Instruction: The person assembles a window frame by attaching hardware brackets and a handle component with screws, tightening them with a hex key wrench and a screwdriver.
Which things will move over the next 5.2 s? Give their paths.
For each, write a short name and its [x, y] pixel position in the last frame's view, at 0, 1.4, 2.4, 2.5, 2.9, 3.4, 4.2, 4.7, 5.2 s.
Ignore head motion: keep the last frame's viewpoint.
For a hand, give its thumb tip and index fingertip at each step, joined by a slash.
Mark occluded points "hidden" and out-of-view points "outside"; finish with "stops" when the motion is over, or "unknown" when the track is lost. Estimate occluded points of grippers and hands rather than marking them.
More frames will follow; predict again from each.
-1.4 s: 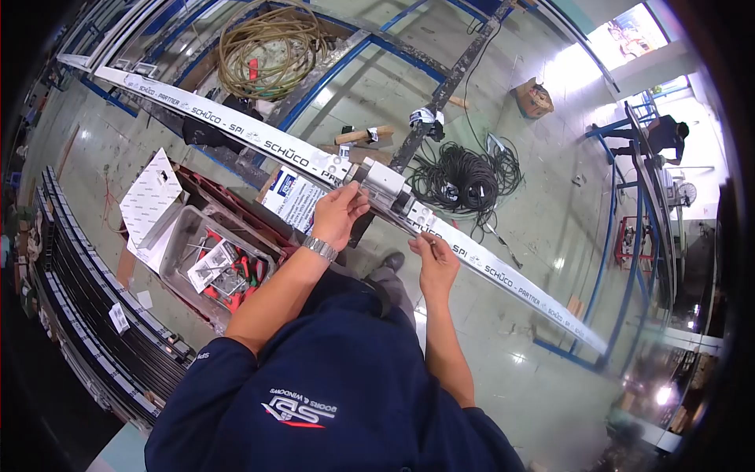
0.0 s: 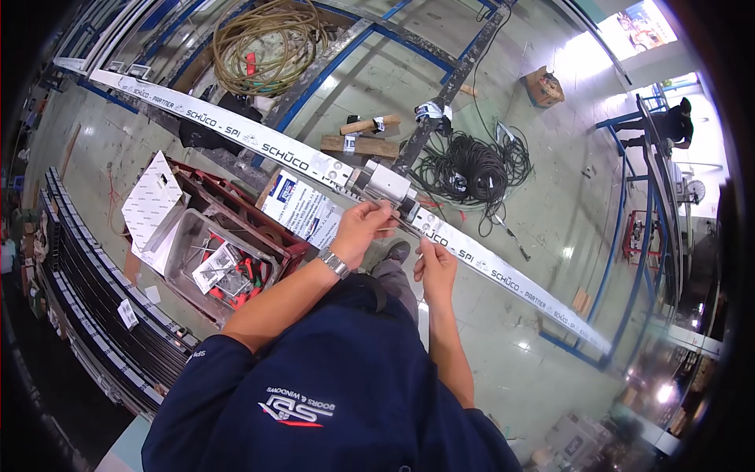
left hand: [387, 208]/[391, 210] [400, 219]/[401, 226] [404, 222]/[406, 229] [404, 222]/[406, 229] [406, 222]/[407, 228] [404, 224]/[406, 231] [406, 221]/[406, 229] [404, 222]/[406, 228] [407, 216]/[406, 226]
right hand: [422, 243]/[415, 251] [427, 242]/[428, 243] [420, 249]/[435, 238] [422, 248]/[434, 240] [425, 248]/[423, 245] [428, 238]/[416, 245] [426, 243]/[416, 250] [430, 236]/[416, 247] [424, 239]/[424, 246]

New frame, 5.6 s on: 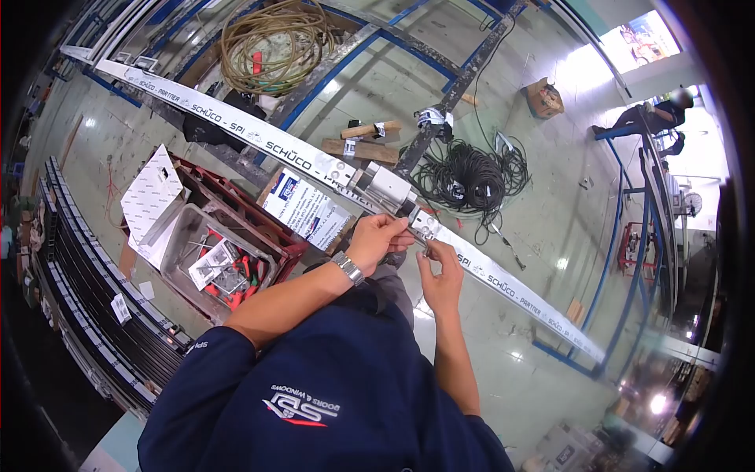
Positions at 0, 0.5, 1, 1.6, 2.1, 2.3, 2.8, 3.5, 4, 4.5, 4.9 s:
right hand: [429, 250]/[430, 242] [426, 244]/[432, 240] [427, 250]/[426, 247] [425, 244]/[433, 243] [435, 240]/[427, 246] [432, 234]/[426, 240] [424, 241]/[423, 244] [430, 234]/[417, 246] [424, 239]/[430, 241] [427, 236]/[414, 254] [426, 237]/[413, 256]

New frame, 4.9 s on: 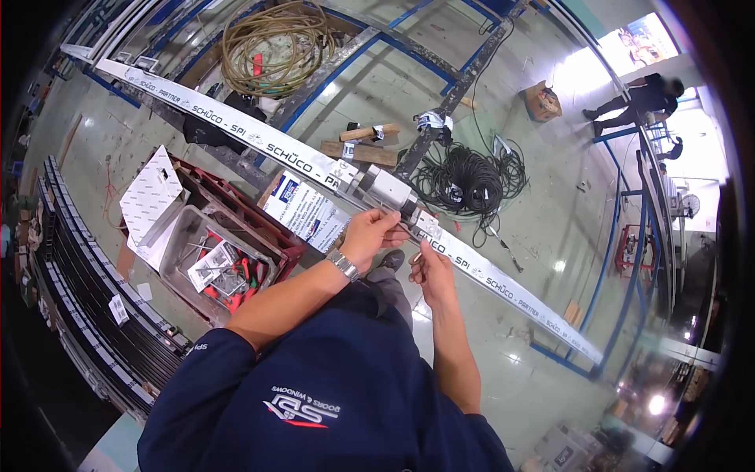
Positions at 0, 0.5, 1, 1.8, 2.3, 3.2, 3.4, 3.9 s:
left hand: [397, 213]/[397, 223] [396, 213]/[397, 223] [394, 217]/[395, 226] [386, 222]/[391, 230] [227, 268]/[232, 266] [347, 194]/[356, 167] [349, 194]/[356, 170] [359, 167]/[356, 168]
right hand: [425, 239]/[413, 258] [424, 240]/[413, 261] [419, 244]/[408, 260] [426, 237]/[439, 220] [424, 239]/[433, 218] [430, 191]/[419, 194] [427, 187]/[412, 189] [426, 229]/[432, 194]

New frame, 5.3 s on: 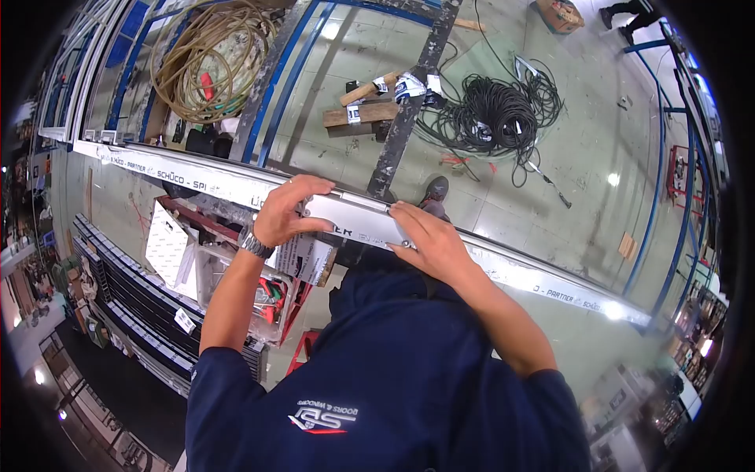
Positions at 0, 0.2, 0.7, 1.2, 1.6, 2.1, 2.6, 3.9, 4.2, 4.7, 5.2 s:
left hand: [332, 226]/[329, 188] [332, 222]/[333, 187] [312, 239]/[312, 200] [320, 234]/[316, 187] [342, 232]/[341, 190] [323, 241]/[324, 185] [315, 239]/[310, 189] [304, 217]/[314, 197] [312, 181]/[317, 183] [332, 221]/[333, 190] [333, 221]/[333, 190]
right hand: [391, 242]/[394, 207] [395, 241]/[395, 204] [391, 251]/[407, 208] [404, 258]/[410, 221] [408, 220]/[397, 204] [416, 217]/[404, 191] [410, 218]/[397, 192] [414, 246]/[420, 227] [413, 231]/[419, 213] [381, 236]/[400, 206] [382, 235]/[397, 205]

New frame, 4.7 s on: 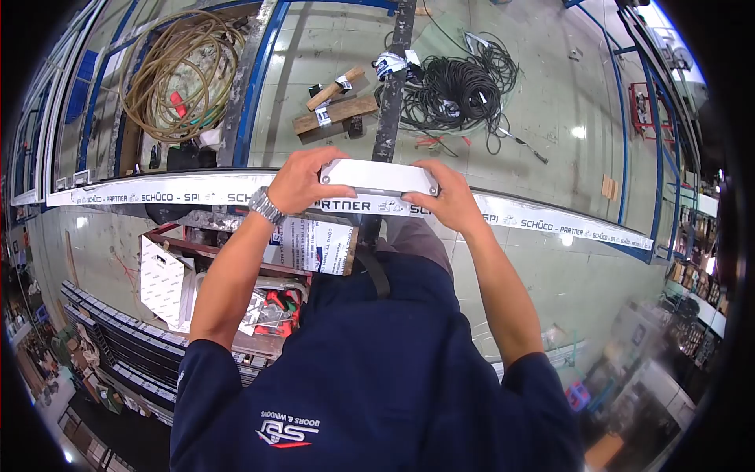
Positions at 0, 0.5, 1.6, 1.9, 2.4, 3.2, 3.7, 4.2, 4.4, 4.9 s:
silver metal hinge: [377, 178] [379, 178] [376, 162] [377, 166] [375, 187] [375, 182] [378, 189] [371, 194] [373, 189] [376, 181]
left hand: [352, 193]/[345, 163] [354, 193]/[345, 163] [358, 154]/[350, 152] [357, 172]/[345, 153] [334, 199]/[340, 166] [343, 197]/[341, 163] [335, 214]/[336, 173] [317, 229]/[322, 204] [329, 198]/[292, 196] [305, 178]/[303, 179]
right hand: [404, 199]/[414, 167] [405, 197]/[412, 167] [400, 168]/[405, 155] [401, 186]/[412, 158] [404, 206]/[417, 173] [403, 204]/[412, 167] [409, 229]/[415, 193] [432, 204]/[428, 188] [439, 202]/[429, 187] [445, 191]/[436, 180]

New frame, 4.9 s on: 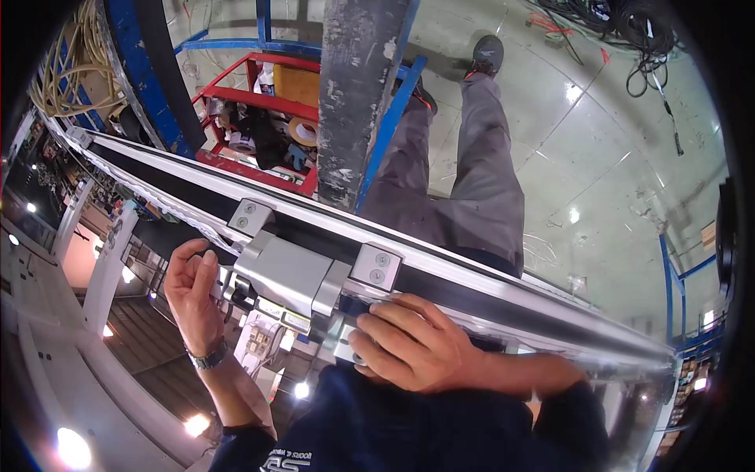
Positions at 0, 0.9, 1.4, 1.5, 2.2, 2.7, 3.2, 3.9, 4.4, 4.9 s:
silver metal hinge: [287, 281] [285, 270] [287, 250] [290, 246] [282, 260] [277, 266] [280, 270] [285, 264] [275, 278] [297, 290]
left hand: [206, 251]/[206, 246] [213, 316]/[227, 267] [212, 203]/[236, 224] [224, 198]/[238, 221] [216, 219]/[229, 237] [197, 259]/[221, 256] [210, 234]/[224, 244] [216, 216]/[223, 226] [203, 301]/[202, 266] [240, 297]/[210, 281]
right hand: [365, 354]/[362, 336] [377, 330]/[358, 314] [389, 311]/[370, 279] [391, 307]/[371, 271] [384, 316]/[362, 289] [379, 330]/[357, 310] [384, 323]/[363, 302] [389, 318]/[370, 293] [367, 342]/[348, 330] [378, 335]/[359, 342]

